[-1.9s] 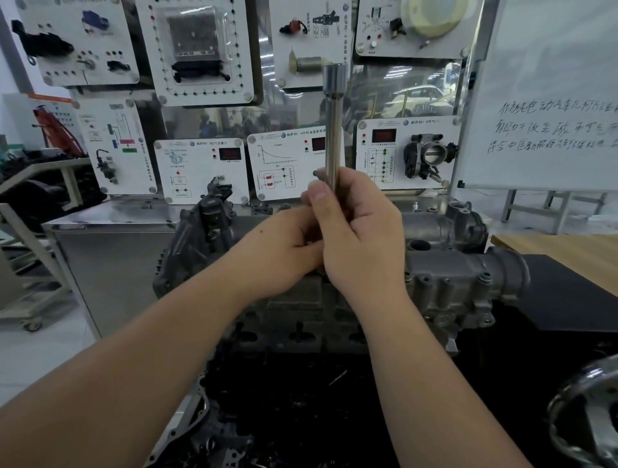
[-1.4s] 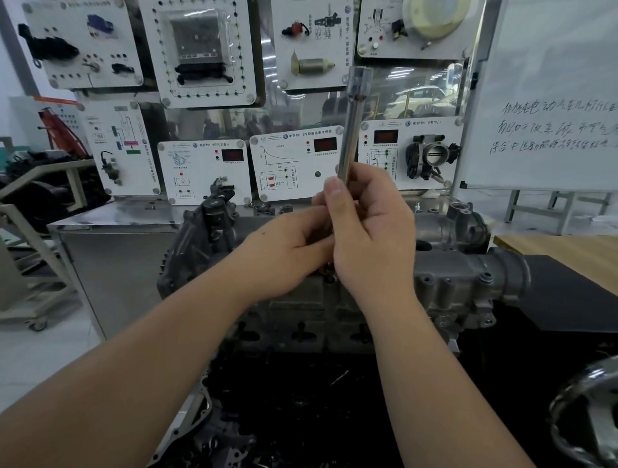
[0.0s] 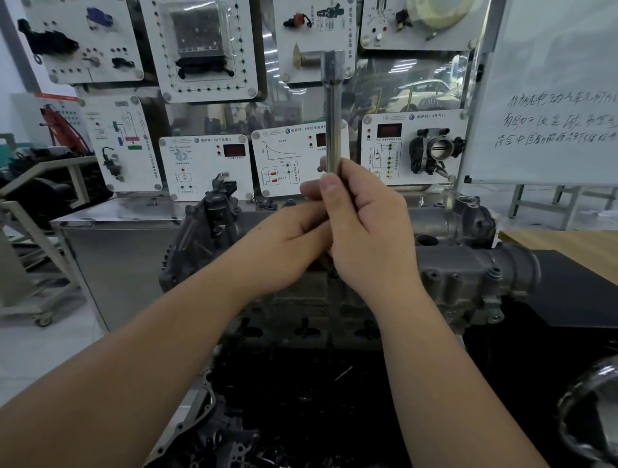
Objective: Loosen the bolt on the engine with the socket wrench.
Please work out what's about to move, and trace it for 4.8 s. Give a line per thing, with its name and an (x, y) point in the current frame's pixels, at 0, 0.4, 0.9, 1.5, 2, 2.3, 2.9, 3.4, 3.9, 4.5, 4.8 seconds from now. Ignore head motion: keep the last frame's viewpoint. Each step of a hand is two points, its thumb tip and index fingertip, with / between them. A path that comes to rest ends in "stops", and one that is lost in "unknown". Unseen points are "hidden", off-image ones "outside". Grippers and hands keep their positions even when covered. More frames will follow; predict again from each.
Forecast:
long chrome socket wrench extension: (333, 156) (342, 155) (333, 157) (348, 156) (334, 158) (342, 162) (333, 165) (343, 163) (335, 163) (328, 164) (343, 163)
left hand: (343, 218)/(357, 233) (348, 221)/(357, 230) (347, 232)/(363, 233) (354, 223)/(359, 228) (351, 217)/(348, 247) (351, 209)/(356, 234) (350, 222)/(348, 245) (354, 220)/(348, 245) (353, 223)/(349, 232) (347, 221)/(347, 242) (357, 227)/(339, 242)
right hand: (329, 174)/(312, 176) (329, 168)/(318, 180) (312, 171)/(324, 155) (328, 137)/(331, 126) (314, 114)/(311, 100) (348, 106)/(336, 88) (330, 87)/(293, 111) (343, 96)/(316, 96) (334, 103)/(308, 121) (323, 109)/(300, 126) (327, 108)/(325, 121)

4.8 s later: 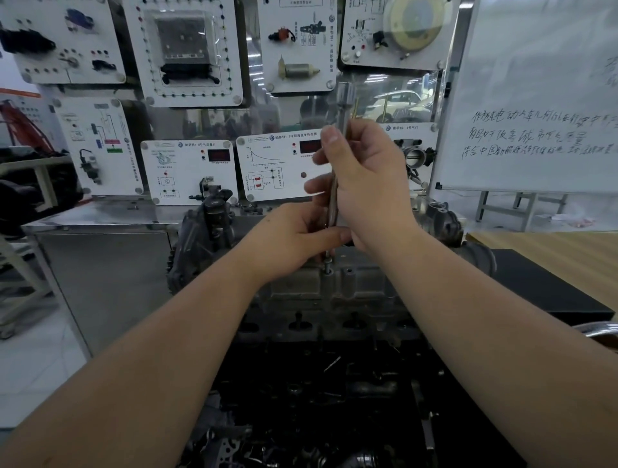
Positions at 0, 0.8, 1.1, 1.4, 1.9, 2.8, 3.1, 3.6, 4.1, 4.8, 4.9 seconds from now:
left hand: (347, 230)/(331, 243) (341, 224)/(336, 239) (346, 231)/(327, 241) (346, 225)/(342, 241) (349, 221)/(340, 235) (337, 229)/(338, 236) (336, 237)/(331, 235) (331, 234)/(332, 232) (347, 229)/(333, 236) (339, 221)/(340, 232) (335, 225)/(338, 230)
right hand: (324, 129)/(321, 140) (333, 127)/(309, 149) (323, 125)/(318, 132) (333, 126)/(307, 144) (328, 128)/(320, 138) (333, 138)/(310, 152) (320, 169)/(321, 153) (322, 169)/(316, 170) (326, 170)/(324, 173) (337, 171)/(325, 162) (340, 172)/(328, 149)

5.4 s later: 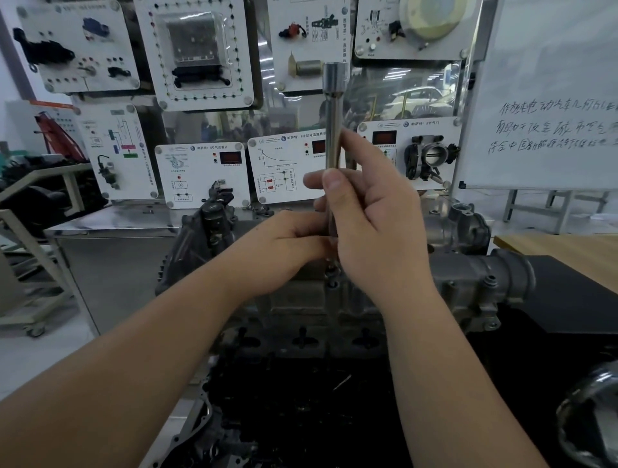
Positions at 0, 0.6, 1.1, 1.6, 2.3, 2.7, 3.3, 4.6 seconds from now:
long chrome socket wrench extension: (332, 167) (342, 166) (342, 165) (334, 166) (314, 167) (341, 166) stops
left hand: (335, 241)/(349, 247) (340, 232)/(343, 233) (341, 233)/(340, 232) (348, 227)/(343, 237) (346, 244)/(348, 254) (356, 236)/(360, 236) (354, 237)/(341, 236) (349, 239)/(339, 232)
right hand: (332, 172)/(336, 124) (339, 167)/(332, 136) (339, 169)/(338, 131) (333, 172)/(328, 136) (309, 182)/(309, 171) (331, 170)/(327, 156) (340, 167)/(328, 185) (331, 170)/(324, 176)

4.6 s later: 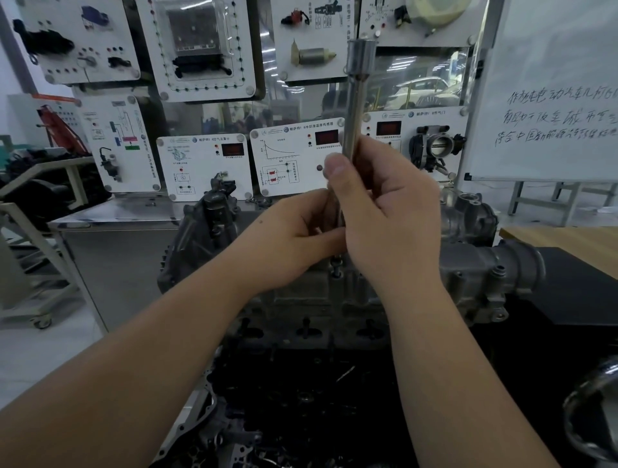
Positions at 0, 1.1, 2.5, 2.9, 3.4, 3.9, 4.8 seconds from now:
left hand: (354, 227)/(343, 221) (346, 216)/(348, 220) (357, 221)/(357, 233) (349, 224)/(349, 224) (344, 230)/(346, 221) (351, 225)/(361, 210) (353, 229)/(364, 229)
right hand: (336, 155)/(329, 163) (349, 155)/(356, 116) (330, 159)/(323, 163) (336, 159)/(346, 117) (324, 158)/(336, 116) (325, 160)/(330, 139) (327, 157)/(328, 132)

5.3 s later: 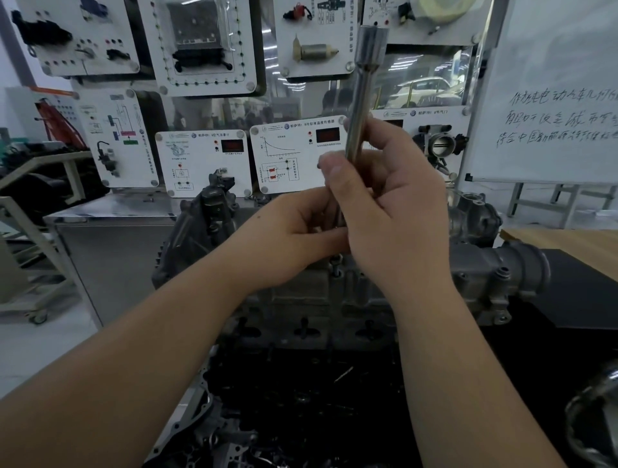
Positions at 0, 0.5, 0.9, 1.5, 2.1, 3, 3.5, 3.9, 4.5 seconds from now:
left hand: (353, 232)/(342, 224) (354, 231)/(344, 225) (350, 224)/(349, 215) (355, 226)/(346, 222) (347, 216)/(351, 221) (346, 220)/(351, 221) (347, 219)/(347, 223) (350, 222)/(346, 220) (341, 216)/(343, 225)
right hand: (335, 149)/(342, 119) (338, 148)/(341, 122) (342, 148)/(334, 137) (345, 149)/(339, 124) (359, 145)/(353, 115) (348, 150)/(334, 161) (358, 148)/(339, 140) (353, 146)/(339, 134) (357, 148)/(342, 126)

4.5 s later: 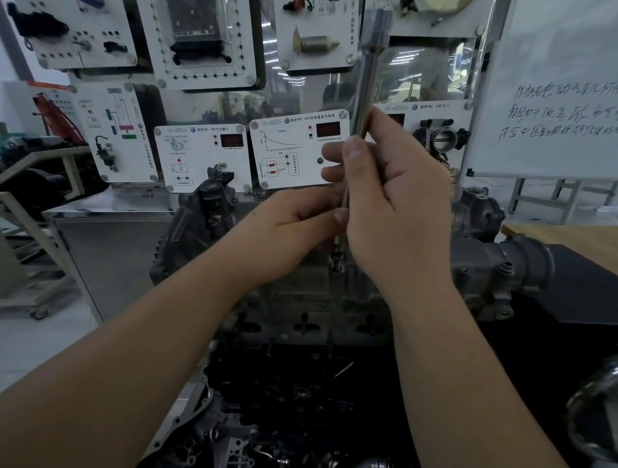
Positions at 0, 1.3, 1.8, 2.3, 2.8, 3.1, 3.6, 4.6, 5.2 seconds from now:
left hand: (342, 209)/(344, 219) (354, 212)/(343, 228) (349, 210)/(340, 220) (350, 212)/(342, 215) (346, 209)/(348, 213) (353, 222)/(344, 213) (353, 220)/(346, 218) (349, 212)/(347, 223) (356, 212)/(346, 224)
right hand: (359, 139)/(344, 117) (339, 146)/(325, 134) (350, 144)/(333, 157) (352, 140)/(335, 136) (353, 142)/(336, 125) (347, 143)/(340, 120) (348, 141)/(343, 137) (357, 145)/(347, 126) (355, 146)/(342, 126)

